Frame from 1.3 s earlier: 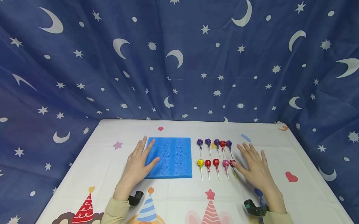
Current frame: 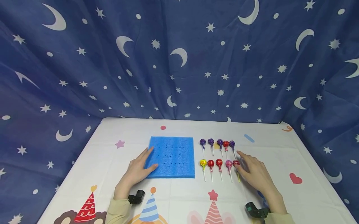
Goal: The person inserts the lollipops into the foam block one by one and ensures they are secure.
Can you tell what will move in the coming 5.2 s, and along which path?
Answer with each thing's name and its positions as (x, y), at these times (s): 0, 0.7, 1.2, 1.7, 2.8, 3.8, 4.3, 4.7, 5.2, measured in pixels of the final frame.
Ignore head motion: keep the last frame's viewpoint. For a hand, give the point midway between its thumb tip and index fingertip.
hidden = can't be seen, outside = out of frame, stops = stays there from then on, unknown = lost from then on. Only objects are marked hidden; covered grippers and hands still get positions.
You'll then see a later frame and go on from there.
dark pink lollipop with yellow stick: (236, 164) (236, 164) (236, 164) (236, 164) (236, 160) (218, 151) (207, 149) (194, 147) (178, 141)
right hand: (236, 159) (235, 161) (234, 163) (234, 163) (233, 160) (215, 151) (205, 149) (192, 147) (176, 141)

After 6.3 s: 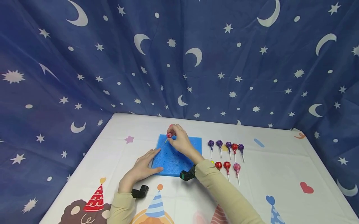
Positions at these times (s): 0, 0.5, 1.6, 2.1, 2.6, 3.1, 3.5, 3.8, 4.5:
right hand: (167, 136) (165, 136) (163, 135) (164, 135) (172, 135) (185, 138) (194, 146) (203, 154) (224, 159)

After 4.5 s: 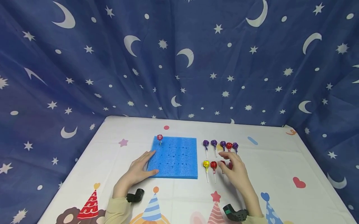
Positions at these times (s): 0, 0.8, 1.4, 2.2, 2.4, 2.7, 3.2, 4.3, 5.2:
light pink lollipop: (231, 166) (231, 166) (231, 166) (232, 166) (232, 166) (232, 165) (233, 163) (232, 160) (210, 150)
right hand: (218, 158) (233, 162) (231, 164) (230, 164) (230, 164) (231, 164) (231, 162) (230, 159) (208, 150)

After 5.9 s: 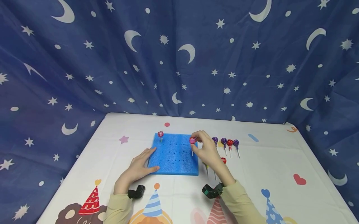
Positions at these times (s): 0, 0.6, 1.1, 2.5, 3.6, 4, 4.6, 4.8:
light pink lollipop: (192, 141) (185, 138) (177, 135) (172, 134) (170, 136) stops
right hand: (190, 141) (183, 138) (176, 136) (171, 134) (169, 136) (172, 136) (181, 140) (184, 143)

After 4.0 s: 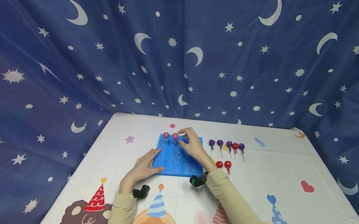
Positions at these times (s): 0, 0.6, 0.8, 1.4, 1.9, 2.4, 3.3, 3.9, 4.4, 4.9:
right hand: (178, 137) (187, 142) (190, 145) (200, 153) (215, 157) (224, 160) (226, 163) stops

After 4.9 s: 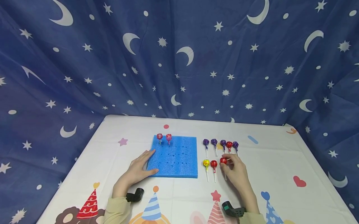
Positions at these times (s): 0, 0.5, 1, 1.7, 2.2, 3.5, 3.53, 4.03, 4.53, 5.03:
red lollipop: (223, 161) (223, 160) (222, 154) (210, 148) (200, 144) (184, 139) stops
right hand: (221, 160) (222, 158) (221, 153) (208, 147) (198, 143) (184, 138) stops

